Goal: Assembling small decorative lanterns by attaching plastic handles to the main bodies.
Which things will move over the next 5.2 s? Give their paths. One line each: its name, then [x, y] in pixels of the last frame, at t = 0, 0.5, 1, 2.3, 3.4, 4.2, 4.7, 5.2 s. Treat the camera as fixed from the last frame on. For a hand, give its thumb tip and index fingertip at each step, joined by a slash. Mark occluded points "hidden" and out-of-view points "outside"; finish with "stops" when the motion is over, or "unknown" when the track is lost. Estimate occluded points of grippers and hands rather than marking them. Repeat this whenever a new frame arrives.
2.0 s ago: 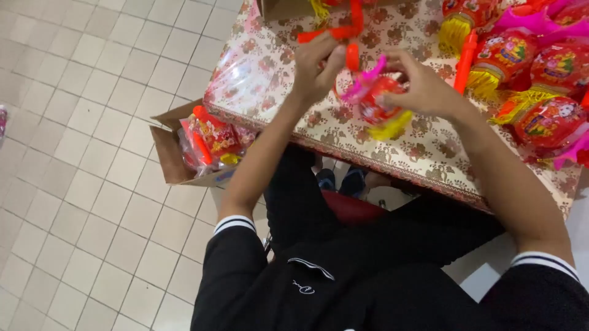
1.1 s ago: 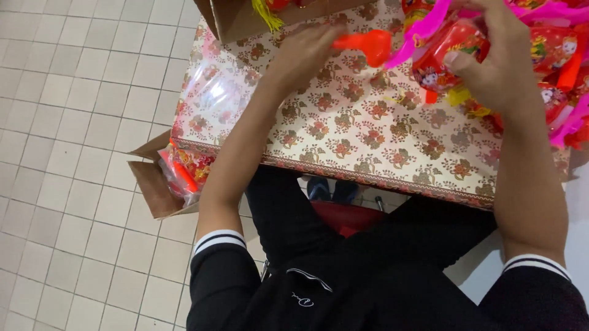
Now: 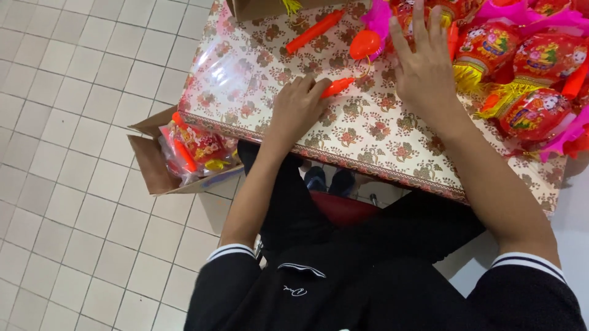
orange plastic tube handle: [329, 89] [327, 97] [335, 104] [359, 83] [354, 85] [355, 87] [352, 84] [352, 92]
left hand: [329, 95]/[324, 87] [331, 106]/[333, 91] [337, 113]/[335, 99] [362, 94]/[357, 80] [361, 99]/[357, 77] [364, 97]/[360, 77] [355, 84]/[361, 72] [357, 96]/[356, 78]
right hand: [394, 54]/[392, 17] [340, 106]/[336, 86] [343, 108]/[345, 96] [367, 96]/[369, 85] [362, 94]/[368, 83] [366, 91]/[370, 84] [360, 102]/[363, 96] [358, 104]/[361, 96]

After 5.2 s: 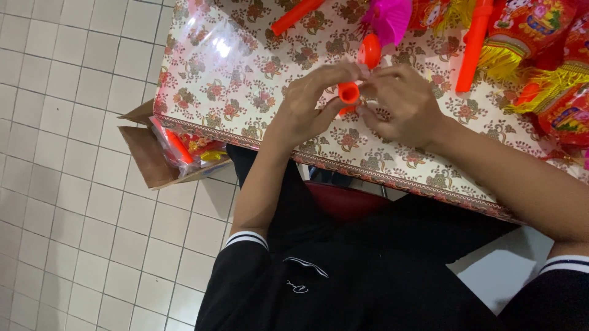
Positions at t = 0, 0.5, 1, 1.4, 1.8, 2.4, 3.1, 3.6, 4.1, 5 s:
orange plastic tube handle: [348, 95] [362, 105] [367, 99] [370, 91] [368, 95] [367, 96] [368, 94] [352, 87] [359, 88] [361, 91]
left hand: [354, 100]/[352, 79] [372, 120]/[386, 85] [378, 98]/[390, 86] [378, 102]/[384, 72] [379, 102]/[374, 83] [377, 103]/[379, 83] [375, 103]/[381, 81] [348, 91]/[359, 72] [373, 95]/[366, 74] [362, 100]/[367, 67]
right hand: [357, 103]/[361, 92] [354, 120]/[368, 106] [384, 104]/[395, 87] [388, 93]/[398, 86] [387, 95]/[380, 88] [379, 94]/[381, 95] [381, 93]/[384, 90] [351, 112]/[356, 99] [385, 93]/[375, 83] [368, 93]/[369, 86]

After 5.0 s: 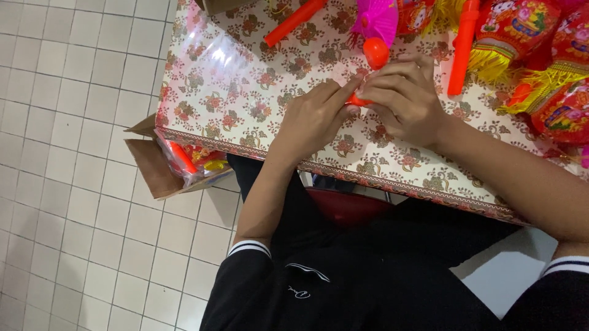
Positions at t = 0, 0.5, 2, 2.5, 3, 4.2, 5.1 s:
red lantern with pink top and yellow fringe: [410, 16] [410, 16] [410, 16] [410, 16] [410, 16] [410, 16] outside
orange plastic tube handle: [353, 99] [350, 89] [351, 91] [357, 94] [358, 48] [336, 51] [336, 51]
left hand: [355, 108]/[358, 76] [357, 97]/[345, 79] [358, 99]/[353, 77] [362, 102]/[361, 79] [369, 90]/[356, 56] [379, 79]/[360, 46] [364, 88]/[386, 10]
right hand: [359, 101]/[360, 95] [378, 92]/[375, 79] [381, 92]/[378, 80] [380, 95]/[379, 81] [406, 63]/[404, 58] [385, 81]/[371, 67] [378, 83]/[396, 55]

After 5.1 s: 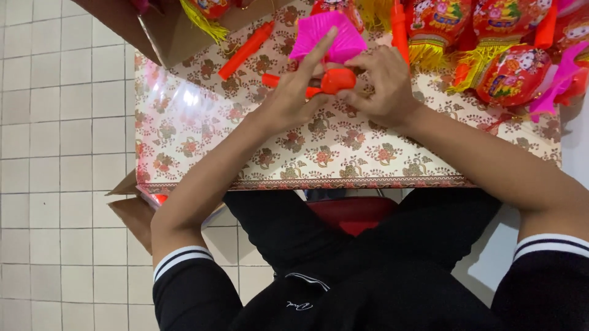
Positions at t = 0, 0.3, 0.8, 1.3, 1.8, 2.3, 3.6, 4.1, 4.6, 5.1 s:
red lantern with pink top and yellow fringe: [335, 23] [330, 27] [332, 29] [346, 51] [351, 71] [358, 69] [350, 49] [352, 56] [329, 33] [334, 37]
left hand: [329, 101]/[329, 32] [345, 92]/[316, 22] [339, 89]/[320, 33] [302, 66]/[312, 79] [315, 66]/[318, 53] [311, 73]/[306, 72] [329, 86]/[322, 33] [333, 96]/[318, 49] [324, 95]/[292, 30] [325, 104]/[294, 46]
right hand: [340, 94]/[349, 66] [339, 89]/[351, 74] [340, 90]/[352, 76] [368, 64]/[372, 55] [342, 86]/[346, 47] [326, 101]/[354, 64] [335, 87]/[347, 85] [324, 91]/[335, 93] [353, 106]/[367, 104] [346, 98]/[354, 103]

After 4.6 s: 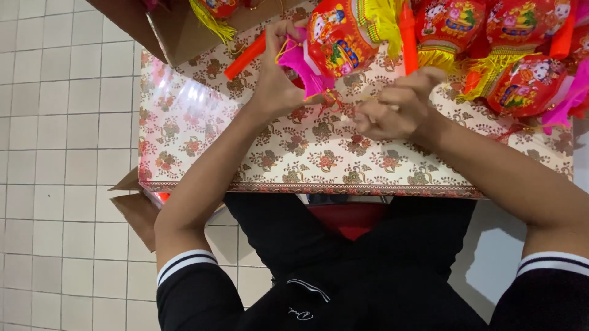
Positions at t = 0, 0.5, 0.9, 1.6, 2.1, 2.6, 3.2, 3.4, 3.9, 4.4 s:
red lantern with pink top and yellow fringe: [339, 39] [342, 43] [343, 44] [341, 58] [318, 77] [302, 85] [307, 102] [303, 106] [288, 78] [288, 46]
left hand: [331, 100]/[301, 33] [331, 110]/[303, 49] [336, 93]/[308, 36] [309, 67]/[293, 37] [287, 52]/[301, 80] [294, 57]/[303, 67] [311, 62]/[304, 79] [307, 67]/[312, 75] [301, 54]/[305, 50] [300, 54]/[307, 44]
right hand: [360, 113]/[375, 111] [353, 104]/[361, 109] [351, 96]/[354, 99] [353, 88]/[361, 92] [339, 91]/[350, 86] [342, 113]/[352, 110] [364, 99]/[369, 110] [371, 79]/[363, 89] [356, 81]/[351, 66] [347, 84]/[357, 101]

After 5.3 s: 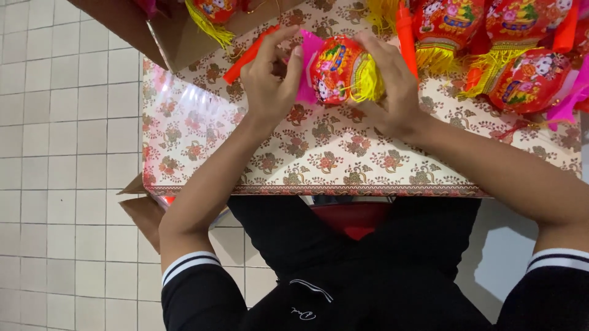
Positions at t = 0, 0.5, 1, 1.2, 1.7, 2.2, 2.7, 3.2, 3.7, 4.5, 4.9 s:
red lantern with pink top and yellow fringe: [338, 71] [345, 51] [348, 60] [337, 54] [350, 37] [320, 45] [300, 34] [289, 29] [315, 43] [315, 46] [305, 39]
left hand: [296, 49]/[294, 32] [299, 65]/[292, 34] [340, 110]/[307, 20] [319, 87]/[280, 6] [305, 62]/[276, 56] [310, 64]/[304, 46] [286, 51]/[267, 41] [284, 50]/[271, 31] [324, 82]/[312, 48] [323, 85]/[297, 40] [320, 80]/[307, 47]
right hand: [348, 94]/[366, 39] [382, 69]/[389, 29] [392, 63]/[387, 31] [374, 57]/[372, 40] [378, 57]/[391, 47] [355, 81]/[357, 69] [350, 86]/[347, 84] [341, 104]/[344, 110] [337, 110]/[333, 116] [342, 99]/[344, 65] [338, 100]/[338, 102]

